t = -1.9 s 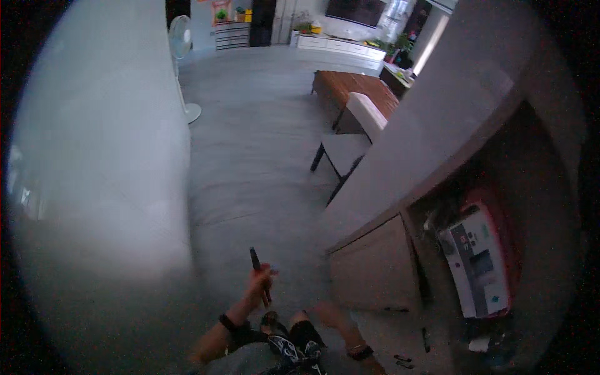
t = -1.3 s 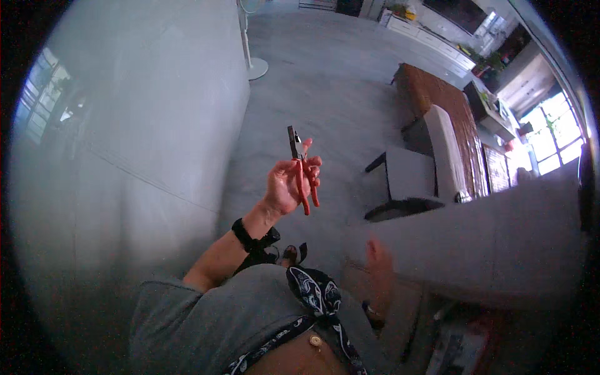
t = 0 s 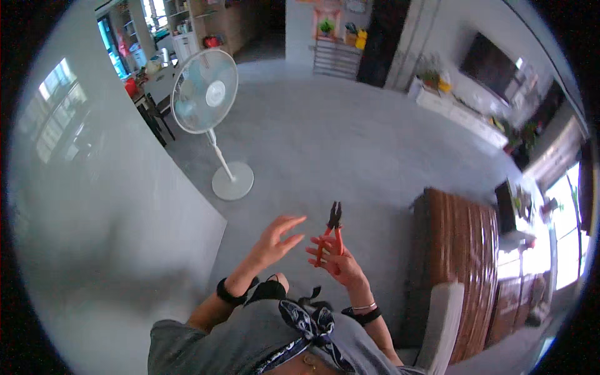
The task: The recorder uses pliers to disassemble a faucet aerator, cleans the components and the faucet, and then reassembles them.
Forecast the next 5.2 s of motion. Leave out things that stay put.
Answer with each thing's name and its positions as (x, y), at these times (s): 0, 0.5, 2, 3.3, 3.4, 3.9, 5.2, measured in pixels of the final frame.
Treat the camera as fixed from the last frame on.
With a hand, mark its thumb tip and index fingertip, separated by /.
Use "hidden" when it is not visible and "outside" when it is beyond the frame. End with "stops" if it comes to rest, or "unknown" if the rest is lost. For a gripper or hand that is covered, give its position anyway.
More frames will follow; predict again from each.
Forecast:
red-handled pliers: (333, 231) hidden hidden (219, 54) (203, 50) (192, 51) (168, 41)
left hand: (301, 238)/(304, 220) (282, 45)/(277, 30) (223, 47)/(219, 46) (187, 46)/(185, 48) (182, 52)/(179, 52) (170, 48)/(168, 49) (157, 45)/(157, 45)
right hand: (325, 254)/(321, 237) (359, 203)/(362, 205) (291, 77)/(291, 79) (223, 53)/(224, 54) (207, 48)/(206, 49) (194, 51)/(194, 52) (166, 42)/(167, 42)

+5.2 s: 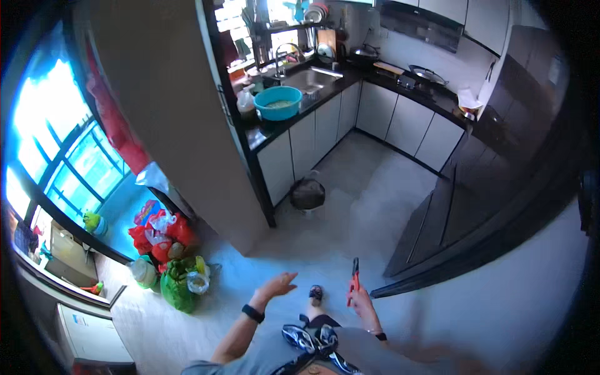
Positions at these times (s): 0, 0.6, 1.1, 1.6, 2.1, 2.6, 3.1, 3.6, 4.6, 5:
red-handled pliers: (354, 279) (391, 145) (375, 69) (335, 44) (307, 49) (304, 52) stops
left hand: (295, 287)/(294, 275) (313, 202)/(312, 198) (339, 130)/(338, 124) (329, 111)/(324, 109) (318, 100)/(313, 98) (313, 76)/(306, 73) (309, 65)/(296, 65) stops
right hand: (347, 296)/(347, 282) (396, 160)/(392, 145) (387, 72)/(376, 67) (344, 44)/(335, 42) (316, 43)/(310, 47) (310, 45)/(310, 47) (305, 44)/(307, 46) (302, 44)/(304, 45) (302, 47)/(302, 48) (303, 48)/(301, 49)

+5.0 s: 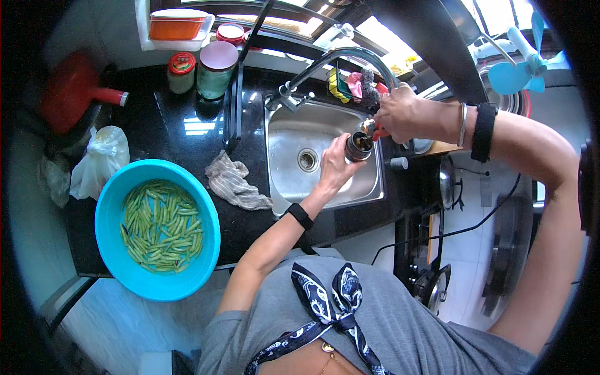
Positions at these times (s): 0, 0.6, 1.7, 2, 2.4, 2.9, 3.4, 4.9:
red-handled pliers: (376, 135) (394, 144) (377, 190) (381, 185) (406, 151) (394, 144) (386, 142) (377, 144)
left hand: (363, 163)/(350, 136) (349, 157)/(341, 141) (365, 178)/(368, 175) (368, 170)/(371, 167) (360, 165)/(357, 159) (385, 171)/(384, 168) (375, 166)/(371, 167) (371, 160)/(353, 143)
right hand: (402, 133)/(393, 125) (431, 152)/(407, 135) (401, 219)/(381, 212) (412, 224)/(380, 187) (440, 186)/(408, 151) (426, 163)/(417, 137) (417, 156)/(411, 139) (393, 152)/(395, 136)

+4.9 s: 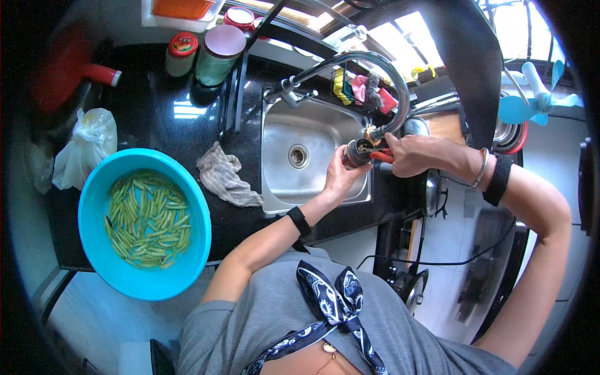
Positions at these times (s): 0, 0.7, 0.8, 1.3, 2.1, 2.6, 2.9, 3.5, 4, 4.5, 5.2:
red-handled pliers: (380, 154) (381, 151) (380, 150) (385, 155) (364, 193) (356, 201) (368, 210) (380, 204) (377, 206) (383, 208) (383, 208)
small yellowish fragments: hidden hidden hidden (364, 147) (335, 183) (332, 192) (315, 184) (301, 185) (285, 177) (310, 161) (321, 168)
left hand: (369, 167)/(353, 147) (372, 167)/(356, 148) (372, 166)/(355, 148) (370, 169)/(357, 149) (323, 163)/(337, 167) (336, 175)/(339, 174) (318, 170)/(321, 167) (305, 169)/(306, 165) (288, 148)/(295, 147) (315, 135)/(320, 137) (323, 148)/(322, 156)
right hand: (396, 164)/(398, 147) (404, 157)/(395, 153) (406, 154)/(392, 147) (417, 165)/(400, 160) (387, 207)/(374, 181) (378, 219)/(363, 192) (381, 233)/(361, 206) (374, 216)/(382, 204) (367, 210)/(377, 205) (366, 138)/(339, 126) (367, 140)/(352, 122)

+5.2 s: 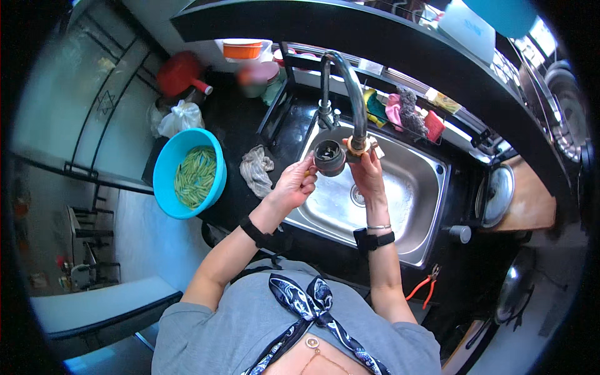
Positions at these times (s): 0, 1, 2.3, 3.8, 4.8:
small yellowish fragments: (307, 174) (310, 182) (314, 200) (183, 241) hidden
left hand: (310, 154)/(312, 163) (311, 163)/(318, 169) (313, 176)/(325, 178) (174, 239)/(183, 234) (192, 227)/(197, 228)
right hand: (366, 154)/(357, 136) (386, 169)/(374, 158) (315, 195)/(305, 186) (367, 221)/(363, 221) (362, 271)/(363, 268)

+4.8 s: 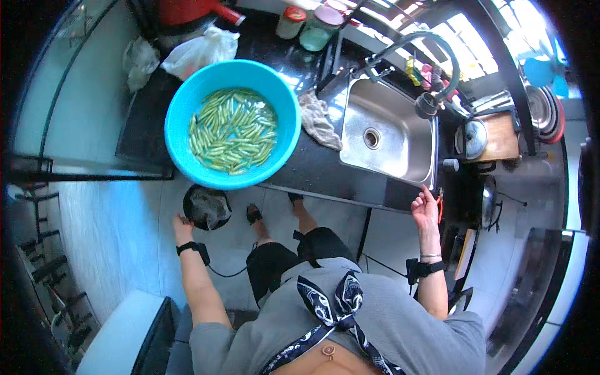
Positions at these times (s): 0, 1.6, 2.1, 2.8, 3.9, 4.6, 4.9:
left hand: (176, 213)/(181, 212) (363, 125)/(369, 125) (370, 116)/(377, 116) (370, 121)/(367, 115) (329, 145)/(326, 124) (324, 145)/(321, 125) (328, 143)/(325, 123)
right hand: (426, 188)/(422, 186) (379, 103)/(373, 100) (385, 125)/(375, 121) (380, 109)/(376, 103) (356, 140)/(354, 139) (365, 132)/(368, 119) (379, 140)/(381, 129)

